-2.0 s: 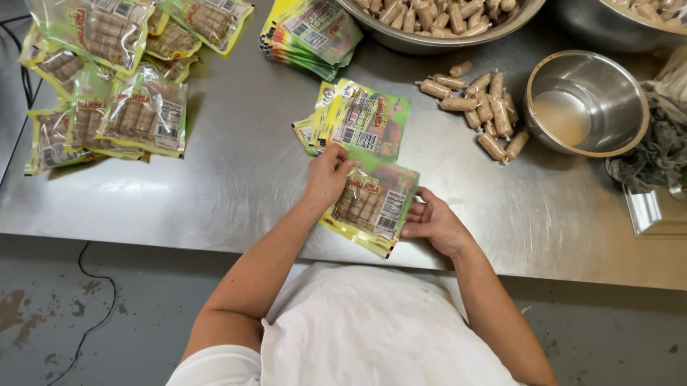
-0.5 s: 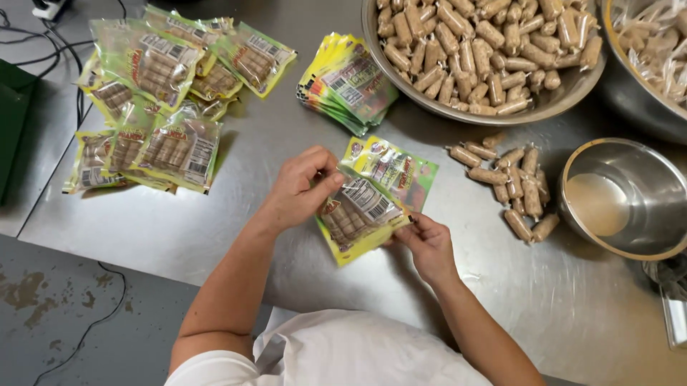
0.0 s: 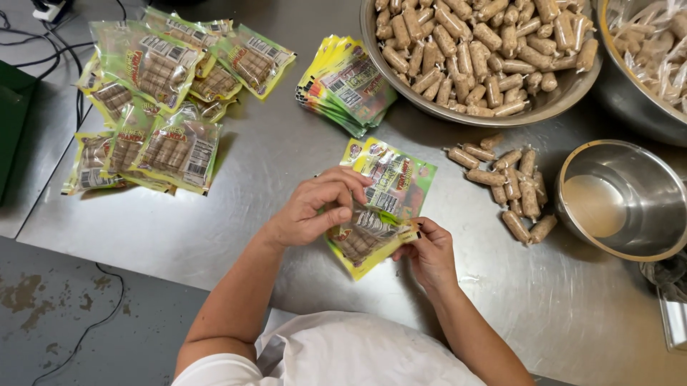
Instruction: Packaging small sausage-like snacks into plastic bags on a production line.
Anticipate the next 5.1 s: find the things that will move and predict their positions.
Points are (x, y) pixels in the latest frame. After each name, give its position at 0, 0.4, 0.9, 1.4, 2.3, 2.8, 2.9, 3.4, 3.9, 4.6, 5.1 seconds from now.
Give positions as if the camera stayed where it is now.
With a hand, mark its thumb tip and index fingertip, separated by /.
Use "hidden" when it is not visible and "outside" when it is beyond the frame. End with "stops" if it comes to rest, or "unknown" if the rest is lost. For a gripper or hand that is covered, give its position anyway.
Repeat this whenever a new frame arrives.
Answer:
filled green-yellow sausage bag: (368, 238) (379, 240) (304, 224) (228, 46) (246, 115) (344, 258) (342, 266) (334, 269) (330, 274) (327, 268) (324, 264)
green-yellow printed plastic bag: hidden hidden (435, 231) (452, 223) stops
left hand: (354, 213)/(347, 219) (369, 228)/(355, 233) (311, 187)/(303, 195) (196, 18)/(187, 22) (249, 109)/(231, 91) (348, 278)/(344, 267) (317, 251)/(313, 243) (313, 256)/(309, 245) (310, 255)/(309, 245) (296, 252)/(302, 246) (295, 256)/(299, 245)
right hand: (403, 229)/(403, 227) (415, 227)/(414, 224) (478, 240)/(478, 244) (490, 242)/(490, 245) (478, 241)/(479, 233) (383, 277)/(376, 271) (383, 274)/(375, 268) (367, 285)/(345, 270) (335, 307)/(328, 296) (352, 300)/(325, 300) (357, 295)/(333, 285)

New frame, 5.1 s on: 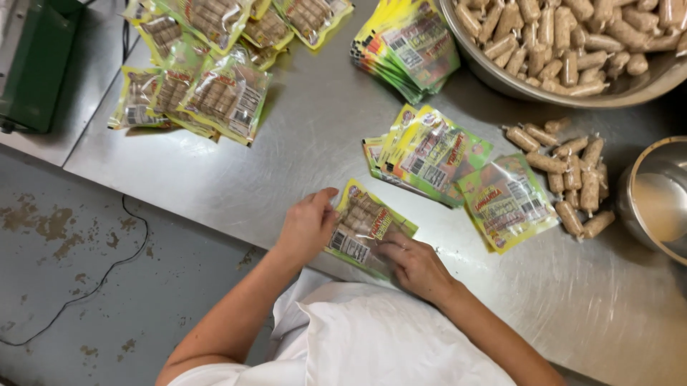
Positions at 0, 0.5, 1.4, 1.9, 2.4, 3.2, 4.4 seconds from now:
filled green-yellow sausage bag: (367, 228) (358, 226) (358, 147) outside outside stops
green-yellow printed plastic bag: (507, 203) (507, 203) (507, 203) (507, 201) (503, 196) (494, 198) (445, 249)
pair of wrapped sausages: (535, 151) (535, 151) (535, 151) (535, 151) (539, 139) (538, 288) (534, 306)
left hand: (336, 218)/(341, 207) (365, 253)/(365, 253) (347, 124)/(348, 123) (291, 33)/(298, 17) (514, 246)/(517, 228) (507, 235)/(506, 225) (474, 285)/(469, 272)
right hand: (395, 264)/(372, 251) (394, 265)/(392, 251) (435, 213)/(431, 203) (526, 217)/(526, 214) (537, 151)/(543, 135) (532, 298)/(548, 281) (533, 313)/(543, 295)

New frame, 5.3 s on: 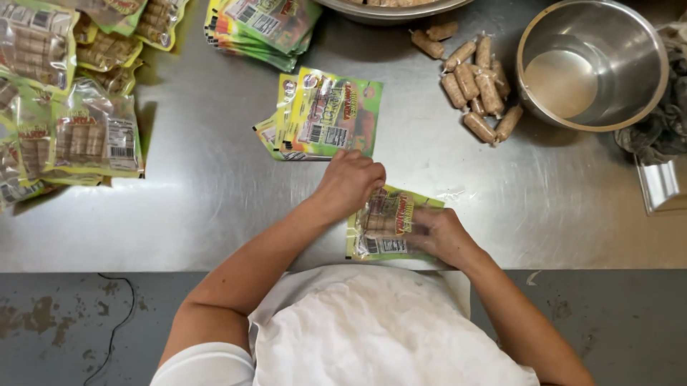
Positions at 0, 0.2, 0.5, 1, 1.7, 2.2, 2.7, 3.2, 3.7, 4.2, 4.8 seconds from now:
green-yellow printed plastic bag: (392, 224) (390, 225) (388, 224) (385, 222) (387, 209) (401, 230) (412, 227) (430, 231) (360, 209) (356, 220) (370, 216)
pair of wrapped sausages: (386, 220) (383, 219) (379, 218) (418, 214) (475, 188) (475, 188) (475, 188) (475, 188) (469, 190) (450, 194) (371, 209)
left hand: (384, 184)/(378, 181) (389, 181)/(382, 180) (387, 179)/(382, 179) (370, 189)/(366, 187) (377, 185)/(379, 194) (393, 221)/(397, 219) (390, 207)/(406, 211) (348, 172)/(352, 179) (334, 182)/(340, 163) (391, 188)/(387, 186) (395, 194)/(404, 178)
right hand: (404, 238)/(399, 218) (397, 244)/(384, 226) (394, 248)/(398, 238) (429, 230)/(429, 208) (398, 239)/(399, 211) (376, 243)/(381, 235) (385, 236)/(384, 217) (464, 192)/(460, 182) (452, 217)/(456, 179) (447, 198)/(446, 182) (386, 231)/(373, 214)

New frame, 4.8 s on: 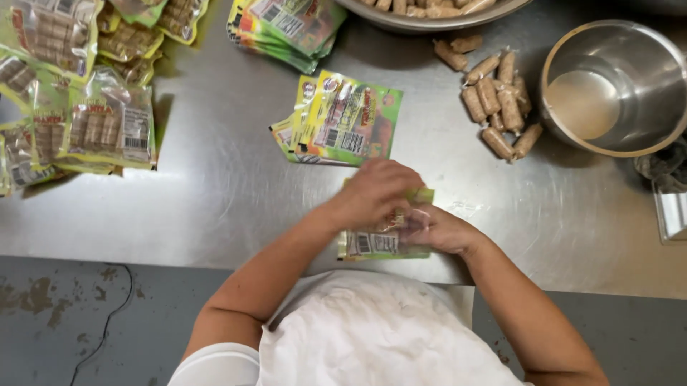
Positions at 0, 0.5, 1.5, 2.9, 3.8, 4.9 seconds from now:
green-yellow printed plastic bag: (384, 227) (383, 234) (378, 233) (375, 225) (357, 238) outside
pair of wrapped sausages: (389, 222) (375, 228) (376, 227) (360, 229) (334, 243) hidden
pair of wrapped sausages: (512, 142) (512, 142) (413, 215) (378, 210) (351, 226) hidden
left hand: (411, 207)/(422, 192) (369, 194)/(371, 193) (376, 199)/(375, 193) (359, 190)/(356, 188) (368, 196)/(362, 191) (278, 87)/(275, 72)
right hand: (397, 243)/(385, 224) (428, 231)/(423, 226) (406, 232)/(426, 224) (408, 206)/(418, 192) (381, 237)/(378, 186) (455, 161)/(455, 155)

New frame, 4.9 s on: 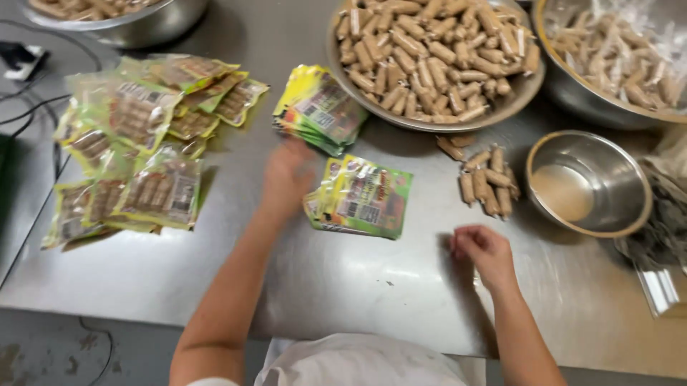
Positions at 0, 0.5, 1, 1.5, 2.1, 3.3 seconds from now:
small bunch of wrapped sausages: (478, 190) (444, 217) (457, 243) (464, 267) (471, 285) (392, 276)
green-yellow printed plastic bag: (371, 195) (373, 194) (393, 247) (385, 268) (392, 274) (388, 279)
left hand: (310, 169)/(310, 158) (374, 223)/(375, 220) (393, 285)/(390, 277) (418, 301)/(411, 288) (417, 292)/(412, 285) (406, 244)/(402, 243)
right hand: (458, 235)/(457, 230) (439, 226)/(440, 206) (452, 242)/(452, 225) (464, 266)/(468, 255) (478, 297)/(486, 280) (392, 297)/(401, 292)

